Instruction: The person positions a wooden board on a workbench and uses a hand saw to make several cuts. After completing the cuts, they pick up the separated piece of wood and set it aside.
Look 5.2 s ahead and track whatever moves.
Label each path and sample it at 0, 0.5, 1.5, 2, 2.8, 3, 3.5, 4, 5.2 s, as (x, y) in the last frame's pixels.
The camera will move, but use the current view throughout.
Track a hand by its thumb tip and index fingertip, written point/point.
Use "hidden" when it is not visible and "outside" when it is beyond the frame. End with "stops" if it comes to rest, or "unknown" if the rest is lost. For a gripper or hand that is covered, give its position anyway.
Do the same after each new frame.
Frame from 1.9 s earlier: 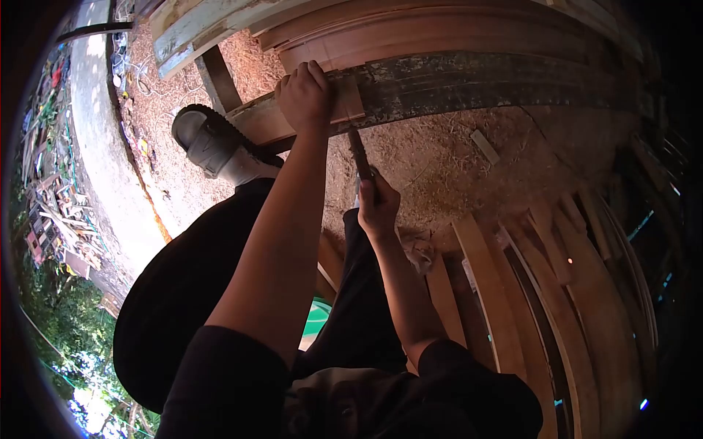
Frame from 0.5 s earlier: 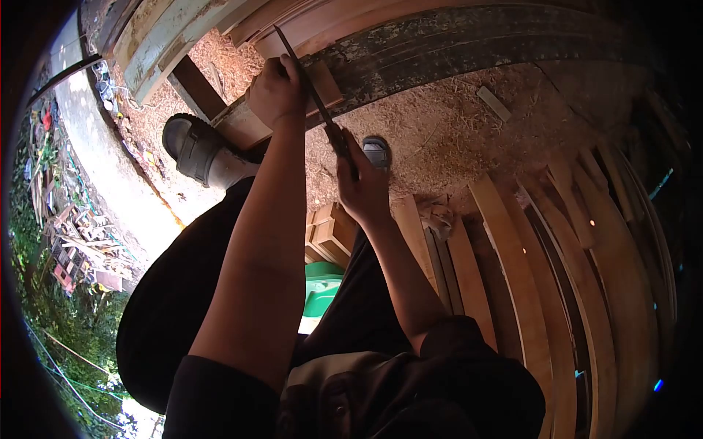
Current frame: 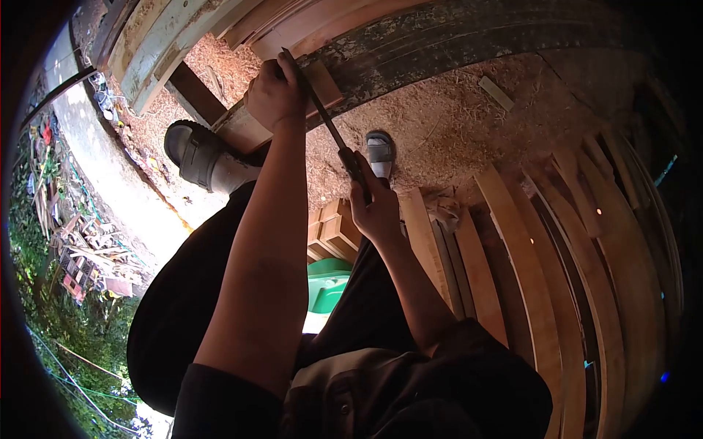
hand saw with dark handle: (330, 124) (328, 118) (327, 102) (321, 109) (327, 119) (318, 105) (329, 122) (330, 124) (336, 133)
right hand: (350, 180)/(359, 148) (350, 176)/(359, 145) (353, 152)/(353, 128) (343, 167)/(351, 137) (346, 175)/(354, 145) (341, 162)/(348, 130) (349, 179)/(358, 149) (350, 180)/(360, 150) (357, 188)/(364, 158)

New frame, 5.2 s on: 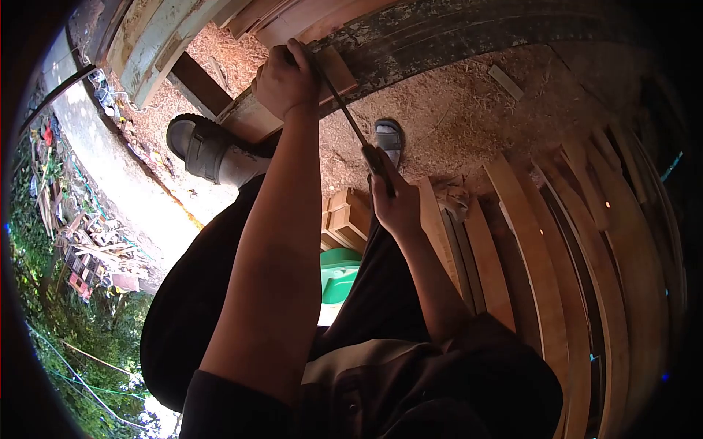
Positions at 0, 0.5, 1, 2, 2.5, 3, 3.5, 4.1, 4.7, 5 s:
hand saw with dark handle: (350, 121) (339, 102) (336, 98) (354, 129) (363, 139) (358, 133) (348, 116) (333, 92) (345, 114) (357, 131)
left hand: (292, 43)/(289, 58) (292, 40)/(288, 54) (290, 41)/(288, 56) (289, 42)/(287, 56) (282, 47)/(287, 59) (280, 46)/(287, 57) (283, 47)/(287, 57) (282, 48)/(269, 44) (286, 54)/(274, 44) (287, 52)/(275, 46)
right hand: (372, 178)/(380, 147) (360, 160)/(370, 129) (357, 155)/(368, 122) (374, 180)/(382, 150) (380, 187)/(389, 156) (380, 186)/(387, 157) (372, 173)/(378, 146) (356, 149)/(365, 118) (365, 167)/(374, 135) (374, 176)/(382, 145)

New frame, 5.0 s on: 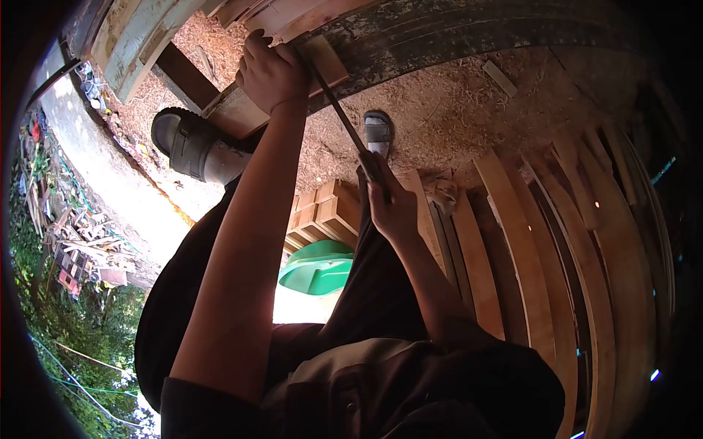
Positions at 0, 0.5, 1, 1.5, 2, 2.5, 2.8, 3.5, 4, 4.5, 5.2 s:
hand saw with dark handle: (349, 128) (345, 119) (332, 96) (336, 98) (327, 54) (337, 93) (315, 67) (351, 130) (329, 97) (317, 74) (340, 115)
left hand: (278, 44)/(266, 37) (278, 44)/(263, 35) (275, 43)/(255, 32) (275, 44)/(258, 34) (277, 44)/(259, 34) (265, 50)/(239, 38) (272, 51)/(245, 39) (273, 47)/(253, 36) (273, 44)/(259, 37) (272, 46)/(260, 40) (273, 44)/(261, 43)
right hand: (367, 176)/(375, 144) (366, 170)/(373, 141) (346, 136)/(351, 109) (356, 153)/(359, 128) (353, 115)/(352, 92) (358, 151)/(360, 128) (337, 128)/(346, 102) (363, 180)/(371, 150) (345, 151)/(353, 119) (337, 128)/(342, 103) (360, 166)/(368, 135)

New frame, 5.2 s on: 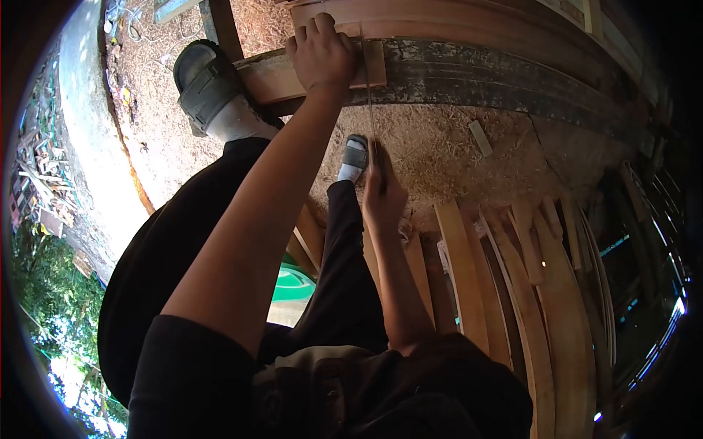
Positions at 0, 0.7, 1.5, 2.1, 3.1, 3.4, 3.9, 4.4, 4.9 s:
hand saw with dark handle: (370, 115) (372, 143) (371, 126) (371, 103) (369, 103) (366, 70) (371, 126) (374, 145) (368, 84)
left hand: (339, 33)/(329, 26) (333, 30)/(325, 24) (334, 32)/(327, 27) (338, 36)/(321, 23) (333, 35)/(321, 22) (328, 31)/(316, 20) (333, 30)/(319, 25) stops
right hand: (373, 165)/(386, 141) (372, 182)/(382, 162) (371, 177)/(383, 152) (376, 152)/(381, 135) (368, 155)/(375, 137) (365, 126)/(370, 111) (371, 173)/(382, 149) (374, 185)/(383, 163) (372, 134)/(381, 113)

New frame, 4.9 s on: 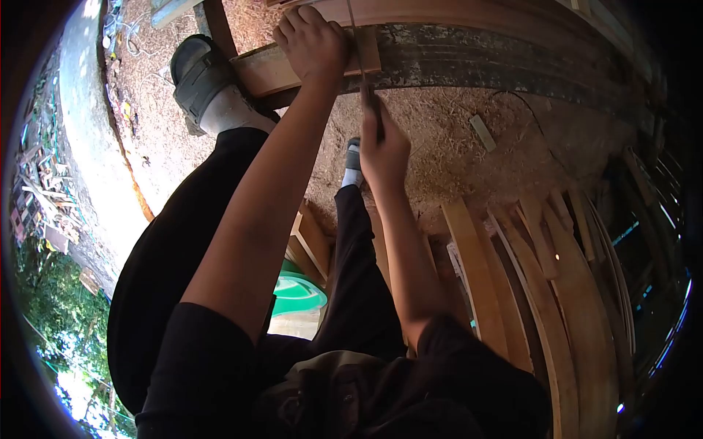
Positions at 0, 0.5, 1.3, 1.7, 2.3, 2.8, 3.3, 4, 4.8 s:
hand saw with dark handle: (361, 64) (359, 53) (363, 77) (366, 94) (364, 74) (356, 55) (365, 102) (360, 88) (370, 118)
left hand: (324, 20)/(311, 15) (323, 18)/(310, 13) (324, 19)/(309, 14) (324, 18)/(309, 15) (326, 23)/(314, 19) (325, 21)/(316, 16) (331, 14)/(324, 10) stops
right hand: (369, 113)/(378, 94) (366, 113)/(373, 98) (366, 129)/(374, 112) (371, 144)/(377, 126) (373, 132)/(380, 112) (368, 111)/(375, 96) (375, 146)/(388, 123) (367, 139)/(380, 120) (378, 159)/(390, 136)

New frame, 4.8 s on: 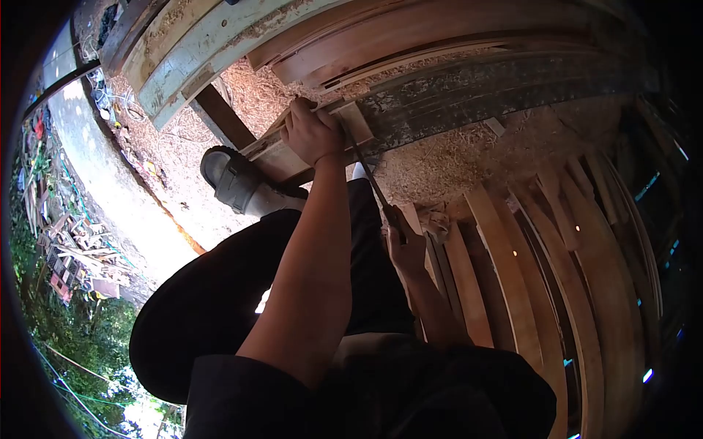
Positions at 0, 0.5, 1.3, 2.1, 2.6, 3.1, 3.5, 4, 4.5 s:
hand saw with dark handle: (376, 187) (357, 145) (344, 128) (359, 148) (380, 189) (350, 131) (350, 130) (377, 184) (358, 142)
right hand: (388, 219)/(394, 198) (372, 187)/(379, 164) (359, 170)/(366, 150) (373, 195)/(380, 175) (390, 221)/(395, 200) (365, 176)/(371, 157) (369, 179)/(373, 161) (389, 219)/(395, 196) (373, 186)/(380, 166)

